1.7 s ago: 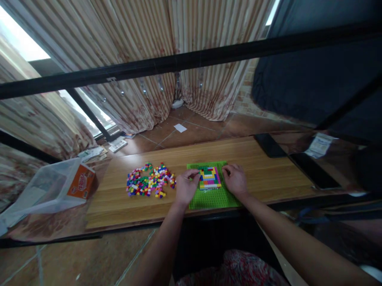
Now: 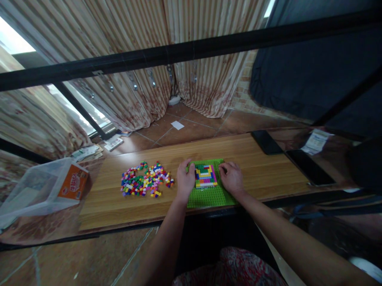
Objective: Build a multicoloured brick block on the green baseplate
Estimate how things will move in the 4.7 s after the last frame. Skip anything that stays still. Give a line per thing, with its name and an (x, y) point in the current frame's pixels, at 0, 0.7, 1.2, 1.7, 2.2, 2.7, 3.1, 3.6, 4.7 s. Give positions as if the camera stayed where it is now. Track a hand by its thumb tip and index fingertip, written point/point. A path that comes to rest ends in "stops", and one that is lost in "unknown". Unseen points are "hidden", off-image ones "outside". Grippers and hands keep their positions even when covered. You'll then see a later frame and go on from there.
small red toy brick: hidden hidden hidden hidden hidden hidden (160, 172) (156, 190) (161, 183)
left hand: (192, 165)/(192, 160) (199, 167)/(203, 165) (199, 168)/(203, 165) (165, 166)/(167, 161) (161, 177)/(163, 177) (158, 164)/(156, 165) (159, 173)/(161, 175) (158, 192)/(159, 190) (162, 183)/(164, 183)

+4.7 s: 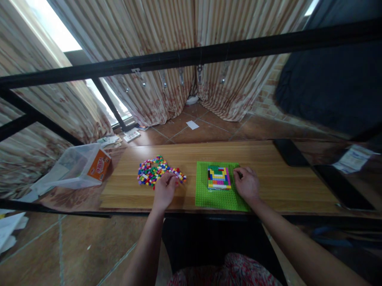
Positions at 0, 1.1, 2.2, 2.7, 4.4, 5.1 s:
small red toy brick: (175, 177) (212, 170) (210, 169) hidden hidden hidden
left hand: (176, 177)/(178, 178) (210, 170)/(212, 168) (210, 168)/(208, 165) (211, 168)/(212, 165) unknown

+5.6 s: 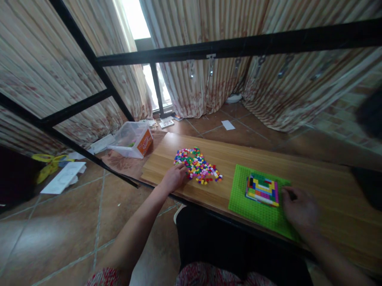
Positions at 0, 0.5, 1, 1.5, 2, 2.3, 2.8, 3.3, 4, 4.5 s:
small black toy brick: hidden (231, 180) (252, 176) (253, 177) (252, 176) hidden hidden hidden hidden hidden
left hand: (186, 174)/(188, 176) (230, 182)/(232, 182) (249, 176)/(253, 175) (251, 175)/(255, 175) (250, 176)/(254, 173) (249, 171)/(252, 171) (255, 171)/(258, 174) (254, 172)/(258, 176) (194, 161)/(193, 160) (183, 159)/(182, 159)

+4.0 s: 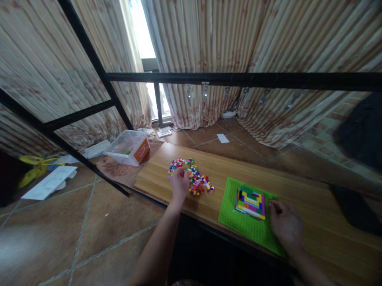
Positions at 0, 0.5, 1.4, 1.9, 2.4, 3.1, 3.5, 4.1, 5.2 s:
left hand: (188, 172)/(187, 170) (177, 169)/(177, 169) (242, 193)/(249, 191) (249, 193)/(254, 189) (250, 193)/(251, 196) (252, 190)/(249, 181) (252, 191)/(252, 185) (252, 193)/(253, 187) (190, 191)/(193, 189)

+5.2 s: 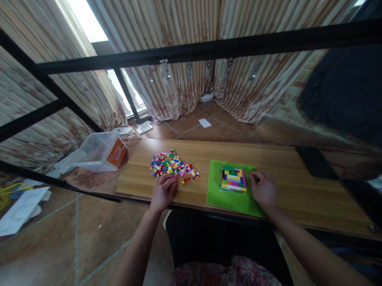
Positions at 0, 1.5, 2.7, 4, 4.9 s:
left hand: (175, 183)/(178, 181) (174, 173)/(173, 174) (229, 169)/(231, 169) (229, 173)/(231, 166) (171, 176)/(175, 174)

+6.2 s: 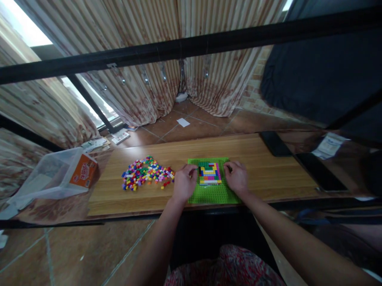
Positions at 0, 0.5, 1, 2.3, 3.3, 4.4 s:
left hand: (194, 172)/(199, 170) (202, 169)/(204, 168) (199, 169)/(201, 164) (202, 166)/(204, 162) (146, 184)/(148, 181) (149, 180)/(152, 178)

